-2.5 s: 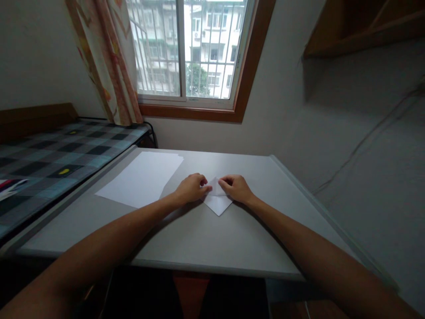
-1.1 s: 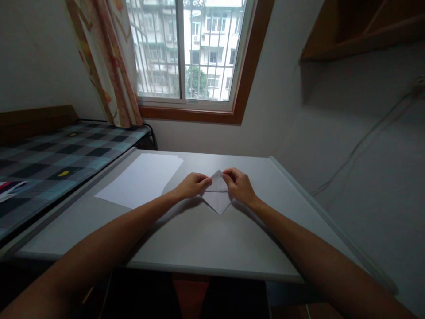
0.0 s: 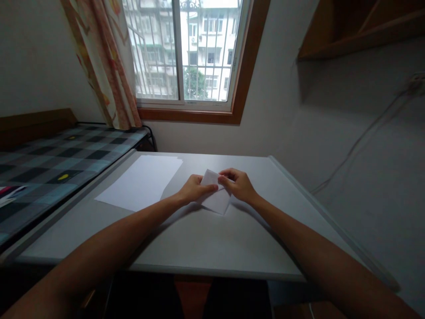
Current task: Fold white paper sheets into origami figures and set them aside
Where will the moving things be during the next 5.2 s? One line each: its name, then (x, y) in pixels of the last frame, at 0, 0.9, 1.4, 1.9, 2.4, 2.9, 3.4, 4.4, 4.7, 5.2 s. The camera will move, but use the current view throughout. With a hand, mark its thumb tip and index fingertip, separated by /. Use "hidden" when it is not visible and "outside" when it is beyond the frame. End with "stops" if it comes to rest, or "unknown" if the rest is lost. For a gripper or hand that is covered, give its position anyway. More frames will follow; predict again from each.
folded white origami paper: (216, 192) (214, 188) (215, 189) (215, 189) (219, 181) (219, 178) (217, 175) (216, 193) stops
left hand: (217, 187)/(213, 190) (215, 183)/(212, 186) (215, 184)/(212, 187) (214, 185)/(212, 187) (212, 182)/(207, 186) (208, 178)/(207, 182) (202, 180)/(207, 179) (202, 189)/(206, 189) (204, 195)/(208, 195) (204, 196)/(210, 200)
right hand: (219, 178)/(220, 178) (219, 183)/(221, 180) (219, 183)/(226, 184) (226, 179)/(225, 185) (231, 172)/(232, 178) (235, 170)/(233, 176) (232, 179)/(229, 176) (229, 188)/(226, 188) (229, 191)/(226, 190) (229, 192)/(227, 193)

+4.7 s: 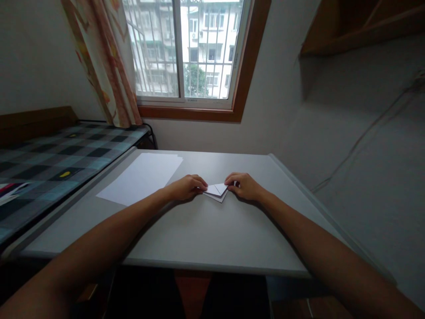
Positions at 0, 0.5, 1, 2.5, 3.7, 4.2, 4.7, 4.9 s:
folded white origami paper: (216, 191) (217, 192) (216, 192) (214, 186) (210, 173) (211, 174) (210, 170) (209, 168)
right hand: (229, 188)/(225, 187) (228, 190)/(227, 191) (220, 191)/(221, 185) (221, 181)/(219, 182) (222, 178)/(224, 184) (221, 175)/(223, 181) (225, 173)/(226, 182) (225, 173)/(226, 182)

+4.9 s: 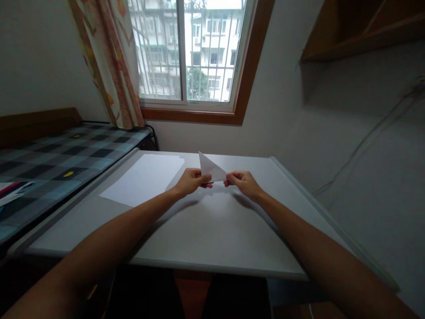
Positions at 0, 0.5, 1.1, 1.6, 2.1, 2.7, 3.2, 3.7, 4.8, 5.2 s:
folded white origami paper: (211, 170) (212, 174) (216, 182) (213, 183) (214, 184) (215, 186) (217, 180) (215, 181) (218, 193) (217, 187)
left hand: (214, 176)/(213, 177) (213, 180)/(211, 180) (213, 184)/(213, 181) (216, 183)/(215, 176) (218, 185)/(221, 179) (207, 182)/(214, 176) (211, 179)/(210, 174) (213, 177)/(213, 177) (218, 182)/(216, 186) (216, 183)/(212, 186)
right hand: (226, 175)/(227, 184) (226, 176)/(223, 183) (223, 178)/(216, 183) (214, 183)/(213, 182) (215, 182)/(213, 183) (225, 182)/(219, 178) (222, 178)/(224, 173) (220, 180)/(222, 173) (220, 180)/(224, 184) (221, 177)/(221, 181)

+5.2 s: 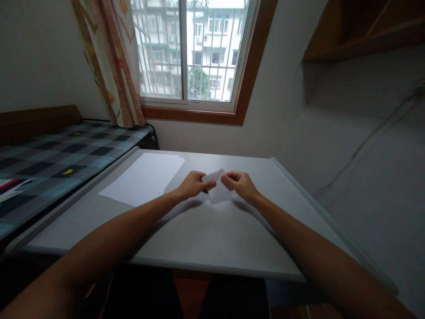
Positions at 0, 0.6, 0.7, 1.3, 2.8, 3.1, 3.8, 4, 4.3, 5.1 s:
folded white origami paper: (217, 187) (216, 174) (216, 175) (215, 174) (221, 187) (220, 186) (221, 188) (220, 187) (221, 186) (220, 174)
left hand: (217, 183)/(212, 186) (218, 181)/(215, 182) (218, 182)/(215, 182) (217, 180)/(215, 183) (217, 183)/(217, 177) (217, 179)/(217, 179) (216, 179)/(217, 180) (214, 179)/(213, 182) (215, 179)/(215, 179) (204, 170)/(203, 168)
right hand: (221, 177)/(221, 181) (222, 175)/(220, 180) (223, 174)/(222, 181) (222, 178)/(222, 184) (224, 178)/(221, 181) (222, 178)/(219, 181) (222, 175)/(221, 180) (223, 174)/(221, 177) (223, 176)/(220, 178) (237, 168)/(238, 168)

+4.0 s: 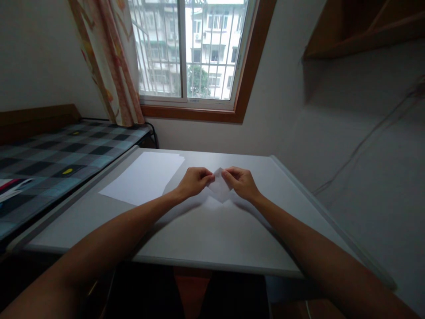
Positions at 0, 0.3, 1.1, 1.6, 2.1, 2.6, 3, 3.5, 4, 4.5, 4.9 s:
folded white origami paper: (220, 185) (221, 184) (220, 172) (217, 176) (216, 173) (212, 166) (212, 173) (218, 173) (217, 176) stops
left hand: (214, 177)/(214, 180) (216, 177)/(216, 178) (204, 169)/(203, 167) (213, 186)/(212, 165) (208, 171)/(205, 167) (200, 162)/(197, 160) (205, 165)/(201, 163) (212, 180)/(208, 170) (212, 181)/(213, 174) (213, 174)/(212, 172) (215, 174)/(215, 173)
right hand: (223, 172)/(221, 176) (223, 174)/(221, 176) (237, 166)/(238, 167) (230, 170)/(231, 170) (230, 171)/(233, 172) (232, 176)/(233, 177) (221, 183)/(221, 174) (223, 187)/(222, 167) (224, 177)/(222, 167) (221, 179)/(221, 171) (221, 179)/(226, 171)

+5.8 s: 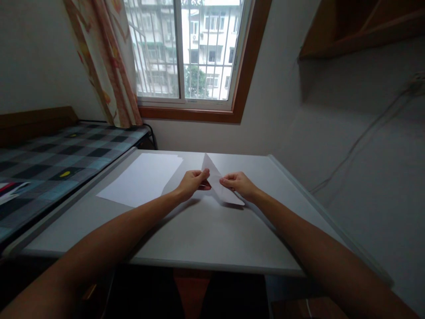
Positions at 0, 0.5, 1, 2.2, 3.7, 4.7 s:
left hand: (210, 169)/(210, 180) (208, 168)/(208, 178) (214, 173)/(210, 181) (220, 187)/(215, 191) (205, 169)/(203, 172) (197, 166)/(199, 166)
right hand: (219, 180)/(224, 186) (218, 183)/(221, 189) (218, 181)/(220, 186) (225, 170)/(228, 177) (229, 178)/(230, 180) (239, 178)/(235, 177)

